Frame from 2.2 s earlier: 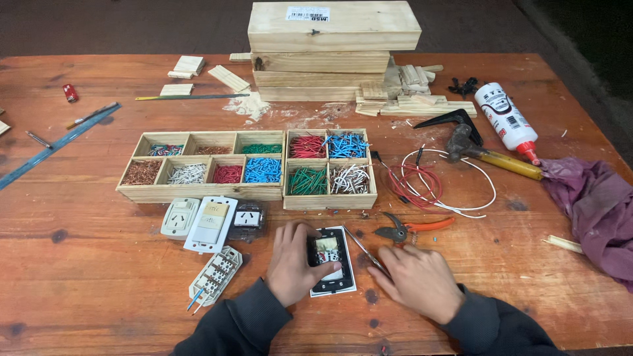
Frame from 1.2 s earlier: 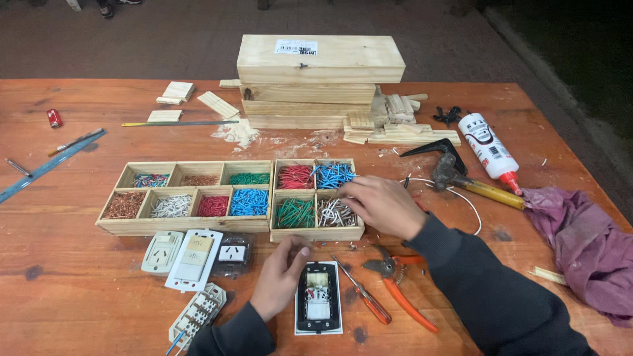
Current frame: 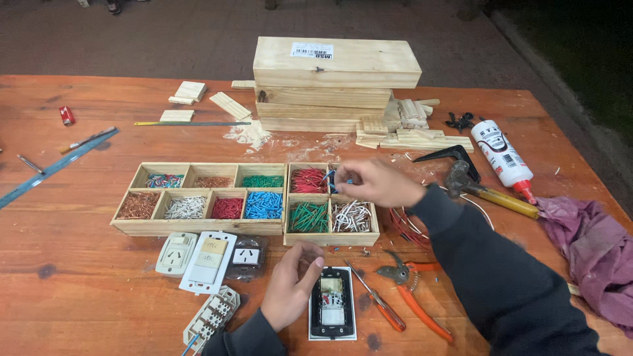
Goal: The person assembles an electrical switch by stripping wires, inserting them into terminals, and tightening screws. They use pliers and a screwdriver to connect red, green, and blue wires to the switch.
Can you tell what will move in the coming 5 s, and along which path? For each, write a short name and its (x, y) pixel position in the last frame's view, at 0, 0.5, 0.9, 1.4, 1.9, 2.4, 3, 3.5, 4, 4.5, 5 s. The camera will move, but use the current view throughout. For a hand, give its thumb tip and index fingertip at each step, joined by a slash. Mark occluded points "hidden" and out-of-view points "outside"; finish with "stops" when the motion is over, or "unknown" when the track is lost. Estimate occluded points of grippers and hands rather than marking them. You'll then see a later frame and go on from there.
black and white electrical switch: (332, 304) (332, 304) (332, 304) (334, 302) (335, 302) (336, 303) (334, 302) (334, 302) (334, 302) (334, 296) (330, 291)
orange-handled screwdriver: (375, 296) (375, 296) (375, 296) (375, 296) (375, 296) (375, 296) (375, 296) hidden hidden hidden (386, 289)
short blue wire: (333, 186) (349, 258) (350, 271) (361, 281) (352, 287) (348, 287) (349, 295) (351, 294) (345, 290) (340, 286) (333, 278)
left hand: (321, 258)/(322, 258) (326, 263)/(330, 261) (341, 278)/(350, 282) (344, 318)/(333, 265) (340, 312)/(336, 290) (341, 312)/(334, 290) (341, 311)/(334, 290) (341, 312)/(332, 289) (340, 311)/(330, 289) (340, 305)/(327, 287) (335, 297)/(324, 281)
right hand: (338, 189)/(340, 189) (349, 262)/(339, 256) (352, 272)/(347, 266) (360, 284)/(355, 281) (352, 289)/(346, 289) (347, 290)/(342, 288) (346, 299)/(341, 296) (347, 300)/(343, 298) (347, 300)/(340, 302) (355, 298)/(358, 286) (389, 292)/(395, 282)

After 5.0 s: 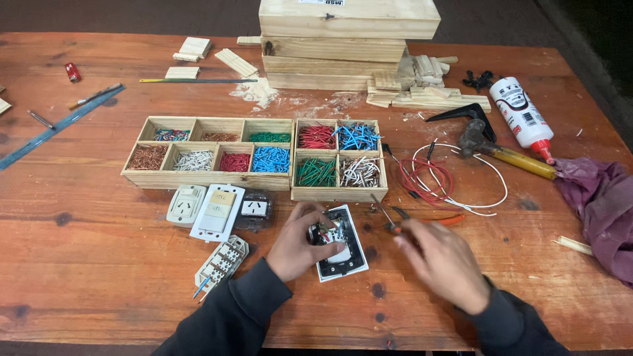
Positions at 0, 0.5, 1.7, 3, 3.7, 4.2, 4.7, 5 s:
orange-handled screwdriver: (395, 227) (387, 242) stops
right hand: (396, 245)/(402, 236) (399, 252)/(394, 239) (409, 244)/(406, 237) (406, 247)/(399, 234) (410, 237)/(410, 240) (413, 237)/(403, 234) (412, 237)/(406, 238) (408, 236)/(402, 242)

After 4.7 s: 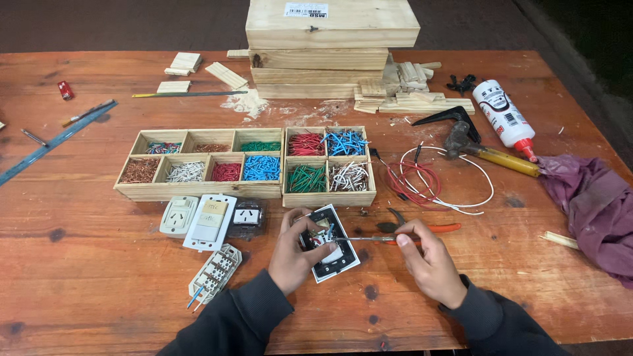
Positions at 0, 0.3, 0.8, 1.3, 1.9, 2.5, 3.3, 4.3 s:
right hand: (400, 238)/(395, 239) (397, 237)/(392, 243) (397, 236)/(401, 253) (396, 234)/(405, 251) (400, 239)/(392, 233) (393, 244)/(390, 236) (395, 236)/(410, 255) (398, 234)/(394, 229)

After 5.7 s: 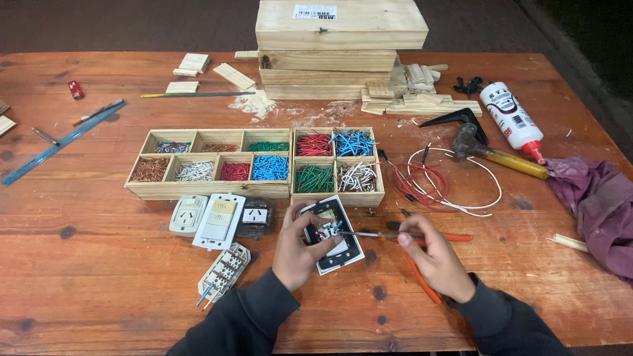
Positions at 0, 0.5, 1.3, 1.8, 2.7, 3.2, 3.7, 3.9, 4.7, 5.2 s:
black and white electrical switch: (331, 234) (330, 235) (327, 234) (329, 234) (328, 232) (327, 232) (328, 234) (328, 234) (337, 259) (341, 269)
orange-handled screwdriver: (382, 235) (381, 237) (378, 242) (383, 247) (381, 234) (379, 235) (380, 240) (381, 241) (378, 239) (364, 229)
short blue wire: (338, 225) (335, 226) (332, 225) (337, 227) (333, 222) (331, 223) (334, 227) (335, 228) (350, 258) (352, 287)
left hand: (339, 238)/(327, 229) (338, 240)/(323, 232) (336, 238)/(322, 229) (338, 240)/(325, 233) (334, 236)/(323, 228) (333, 235)/(319, 230) (335, 239)/(321, 233) (335, 239)/(323, 233) (335, 261)/(331, 213) (338, 263)/(337, 244)
right hand: (401, 235)/(403, 244) (401, 243)/(399, 240) (396, 250)/(391, 243) (402, 245)/(396, 266) (401, 247)/(396, 232) (405, 243)/(395, 231) (404, 241)/(407, 250) (403, 236)/(410, 255) (387, 251)/(395, 238) (369, 278)/(346, 245)

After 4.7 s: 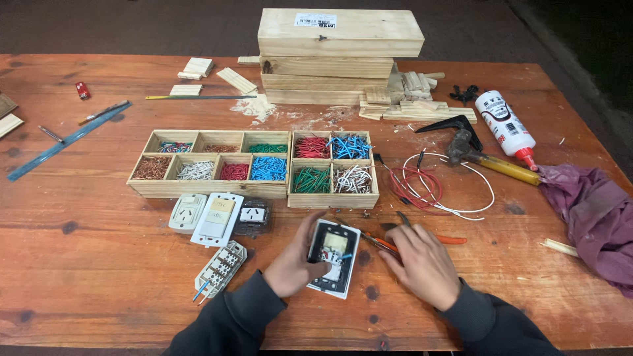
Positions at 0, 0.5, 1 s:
orange-handled screwdriver: (373, 240) (359, 228) (359, 228)
short blue wire: (345, 257) (346, 285) (314, 264)
left hand: (330, 260)/(328, 213) (333, 263)/(333, 244) (318, 239)/(318, 221)
right hand: (382, 252)/(390, 239) (362, 275)/(341, 244) (343, 286)/(337, 239)

